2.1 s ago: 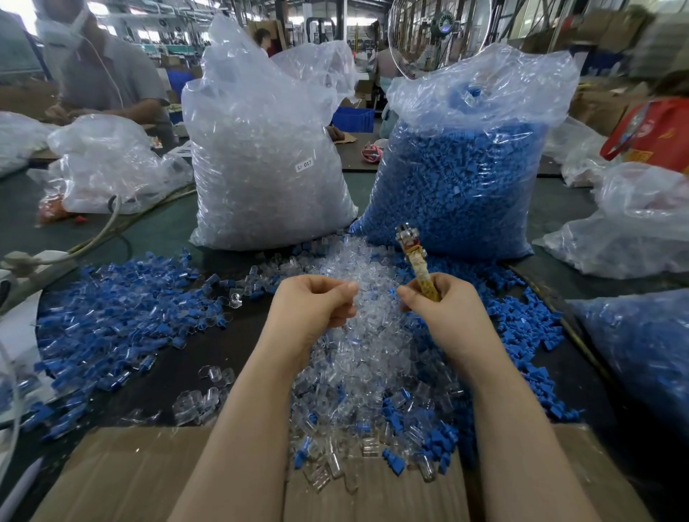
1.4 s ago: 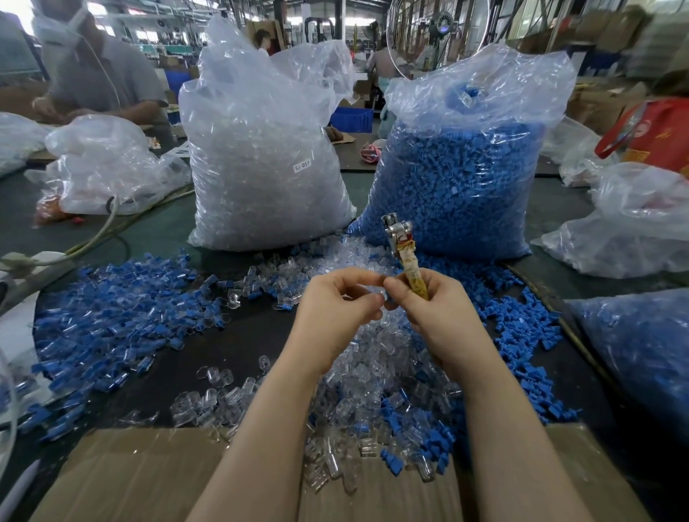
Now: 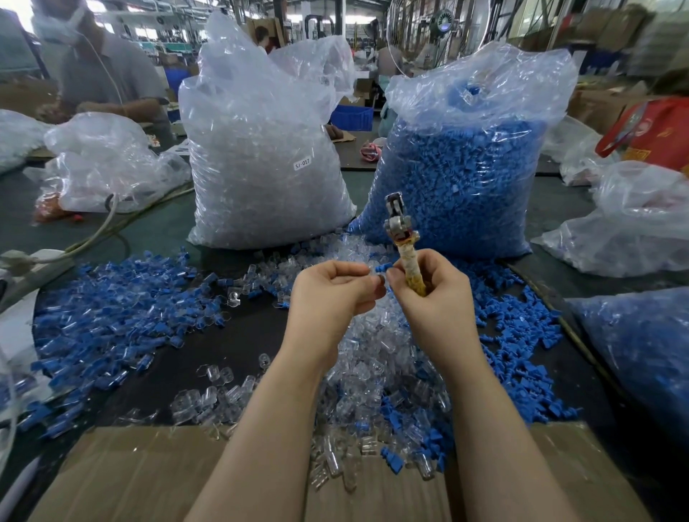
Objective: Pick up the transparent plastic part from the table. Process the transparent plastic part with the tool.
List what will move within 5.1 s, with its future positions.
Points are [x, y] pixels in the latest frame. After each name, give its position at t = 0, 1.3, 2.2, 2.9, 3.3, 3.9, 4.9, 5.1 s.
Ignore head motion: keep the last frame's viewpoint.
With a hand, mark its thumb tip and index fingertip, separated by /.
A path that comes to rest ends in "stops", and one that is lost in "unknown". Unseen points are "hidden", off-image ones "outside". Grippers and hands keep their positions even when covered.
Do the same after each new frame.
pliers with taped handle: [406, 244] [384, 276] [392, 280] [447, 301] [437, 303] [433, 306] [430, 262] [427, 248]
small transparent plastic part: [382, 279] [354, 253] hidden hidden hidden hidden hidden hidden
small transparent plastic part: hidden hidden hidden hidden hidden hidden [326, 305] [337, 286]
left hand: [377, 281]/[368, 273] [349, 259]/[347, 255] [286, 262]/[288, 258] [162, 299]/[170, 304] [278, 286]/[280, 279] [309, 322]/[307, 316] [327, 300]/[330, 305] [335, 284]/[336, 288]
right hand: [388, 270]/[397, 284] [379, 315]/[380, 305] [394, 304]/[402, 303] [456, 328]/[470, 326] [451, 328]/[457, 325] [448, 332]/[456, 335] [417, 284]/[423, 285] [405, 272]/[413, 281]

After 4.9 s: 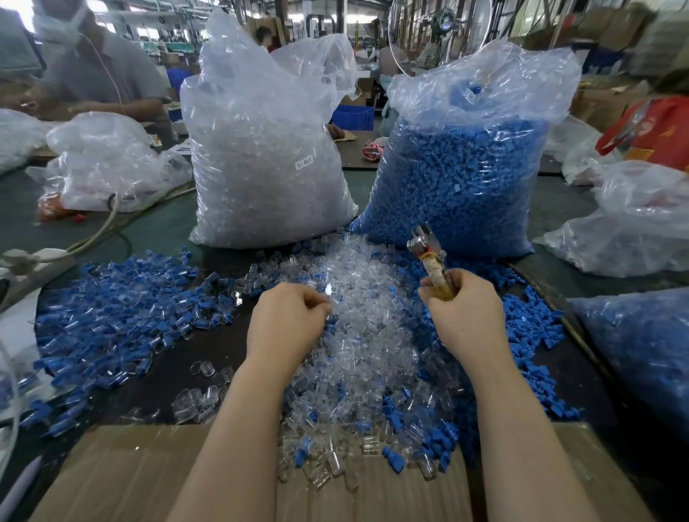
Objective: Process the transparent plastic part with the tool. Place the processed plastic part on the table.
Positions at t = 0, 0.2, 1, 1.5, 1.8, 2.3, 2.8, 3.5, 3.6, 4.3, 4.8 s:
pliers with taped handle: [432, 262] [429, 248] [416, 243] [417, 242] [415, 242] [394, 248] [395, 247] [386, 282] [385, 282] [391, 278] [450, 290]
small transparent plastic part: [327, 305] [339, 285] [377, 287] [379, 277] [377, 272] [373, 272] [377, 273] [354, 260] [354, 260] [318, 262] hidden
left hand: [329, 299]/[332, 305] [336, 283]/[338, 288] [368, 283]/[368, 281] [378, 285]/[374, 277] [377, 283]/[370, 271] [373, 277]/[370, 266] [375, 273]/[373, 267] [349, 267]/[351, 263] [350, 266]/[352, 262] [307, 265]/[311, 261] [148, 307]/[161, 298]
right hand: [419, 283]/[424, 285] [407, 272]/[415, 281] [389, 267]/[390, 271] [389, 265]/[389, 272] [389, 266]/[390, 273] [380, 270]/[395, 280] [381, 276]/[380, 280] [381, 316]/[385, 312] [382, 316]/[382, 312] [395, 305]/[399, 312] [454, 319]/[468, 318]

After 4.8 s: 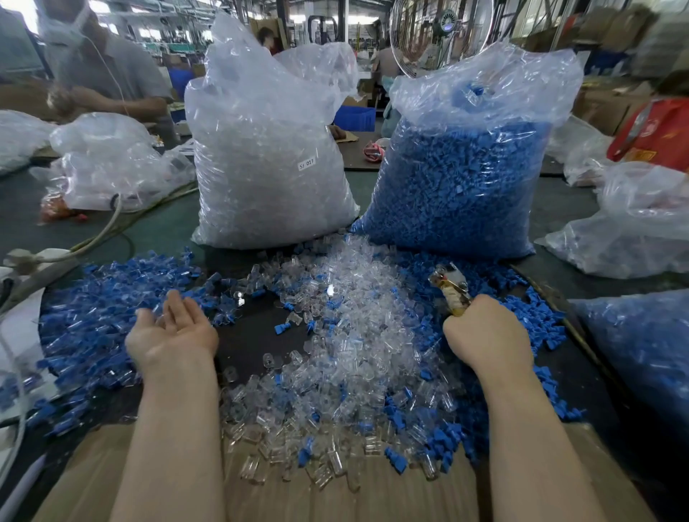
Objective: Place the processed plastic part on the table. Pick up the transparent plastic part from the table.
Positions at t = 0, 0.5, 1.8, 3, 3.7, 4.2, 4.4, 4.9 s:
pliers with taped handle: [452, 291] [438, 307] [417, 254] [402, 253] [388, 281] [386, 282] [385, 281] [440, 292]
small transparent plastic part: hidden [293, 319] [363, 278] [373, 272] [359, 262] [359, 261] [357, 262] hidden
left hand: [151, 306]/[164, 298] [295, 326]/[299, 303] [365, 279]/[360, 273] [369, 274]/[369, 272] [356, 265]/[356, 260] [357, 266]/[359, 261] [351, 267]/[352, 263] [175, 313]/[181, 297]
right hand: [456, 320]/[470, 319] [449, 333]/[461, 336] [392, 281]/[401, 287] [391, 282]/[390, 274] [382, 311]/[377, 303] [395, 317]/[389, 313] [389, 314]/[386, 311] [445, 320]/[454, 319]

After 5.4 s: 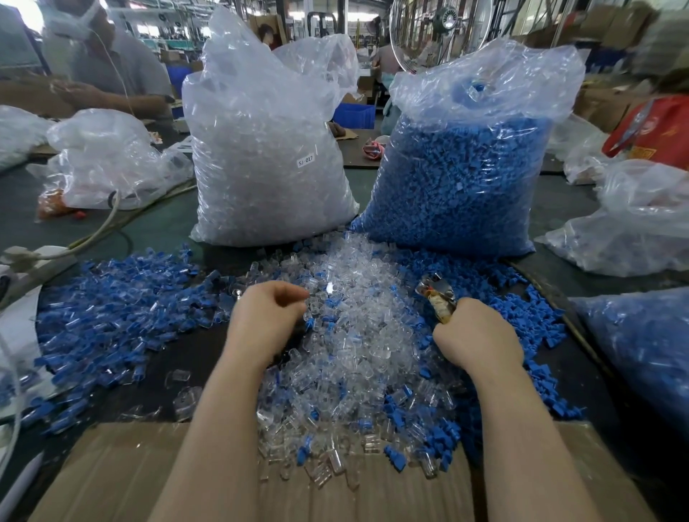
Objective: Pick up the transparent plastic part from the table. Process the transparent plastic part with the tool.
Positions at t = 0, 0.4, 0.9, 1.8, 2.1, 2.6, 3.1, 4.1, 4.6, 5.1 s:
pliers with taped handle: [438, 298] [437, 305] [439, 270] [409, 246] [403, 246] [398, 273] [392, 277] [454, 288] [447, 304] [437, 305]
small transparent plastic part: hidden hidden [330, 287] [382, 277] [381, 273] [362, 259] [364, 259] hidden hidden hidden
left hand: [303, 302]/[311, 292] [304, 321]/[310, 315] [327, 291]/[335, 282] [378, 279]/[377, 270] [378, 278]/[377, 268] [363, 263]/[360, 260] [364, 263]/[361, 258] [180, 306]/[184, 290] [296, 292]/[296, 283] [295, 332]/[306, 332]
right hand: [445, 327]/[457, 326] [444, 331]/[457, 329] [427, 293]/[433, 293] [386, 272]/[396, 262] [389, 272]/[391, 262] [391, 303]/[387, 295] [389, 312]/[382, 306] [455, 314]/[472, 312] [450, 330]/[464, 326] [445, 331]/[459, 332]

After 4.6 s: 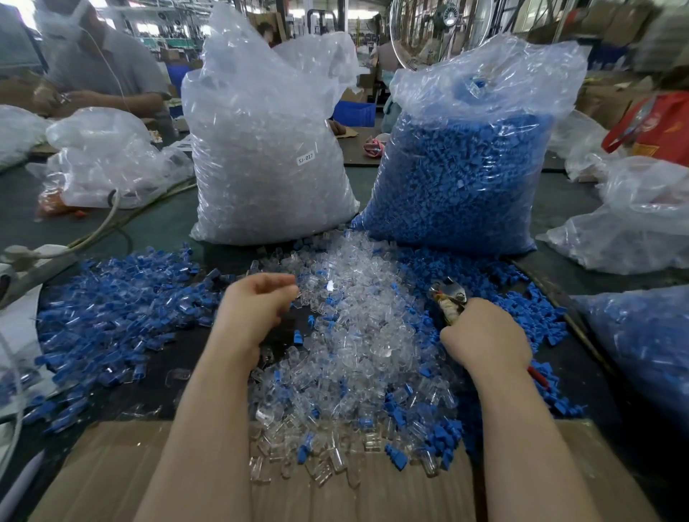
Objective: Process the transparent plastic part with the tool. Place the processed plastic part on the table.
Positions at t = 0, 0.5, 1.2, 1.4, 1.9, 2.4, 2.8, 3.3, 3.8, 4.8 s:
pliers with taped handle: [448, 302] [437, 304] [440, 282] [436, 279] [436, 266] [438, 251] [426, 252] [418, 248] [417, 248] [397, 278]
small transparent plastic part: hidden hidden hidden hidden [329, 302] [368, 276] [369, 266] [378, 267] [386, 265] [369, 254]
left hand: [296, 291]/[296, 282] [295, 331]/[307, 331] [331, 320]/[327, 301] [325, 318]/[336, 293] [327, 300]/[330, 299] [372, 279]/[369, 270] [371, 273]/[369, 260] [373, 267]/[374, 264] [384, 269]/[385, 264] [364, 257]/[365, 255]
right hand: [451, 329]/[465, 325] [446, 329]/[460, 331] [442, 304]/[454, 306] [433, 295]/[440, 304] [429, 291]/[434, 294] [407, 272]/[413, 270] [400, 272]/[398, 271] [390, 267]/[399, 274] [394, 264]/[402, 272] [387, 307]/[383, 300]

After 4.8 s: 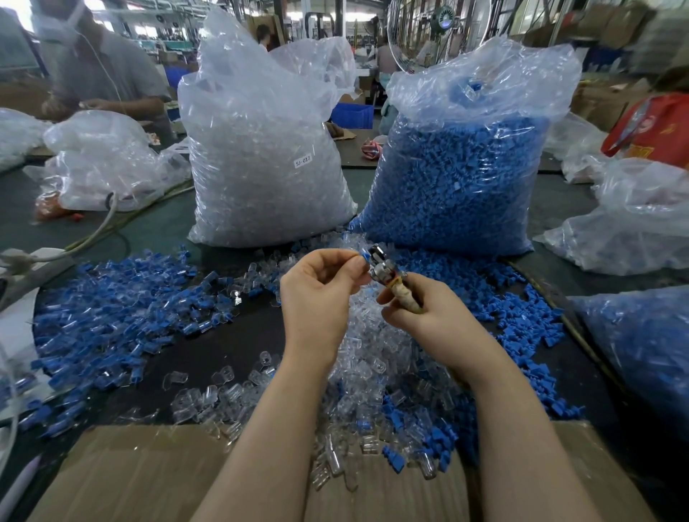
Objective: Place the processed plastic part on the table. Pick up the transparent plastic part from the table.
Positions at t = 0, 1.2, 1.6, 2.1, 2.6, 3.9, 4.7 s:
pliers with taped handle: [393, 280] [391, 280] [389, 280] [440, 292] [435, 305] [437, 281] [421, 272]
left hand: [360, 259]/[360, 257] [358, 262]/[360, 259] [354, 262]/[356, 259] [186, 303]/[189, 292] [256, 284]/[259, 267] [318, 307]/[320, 309] [341, 309]/[331, 308]
right hand: [383, 309]/[378, 302] [391, 312]/[384, 308] [391, 307]/[387, 305] [444, 319]/[452, 319] [441, 324]/[453, 320] [425, 298]/[444, 302] [405, 289]/[412, 289]

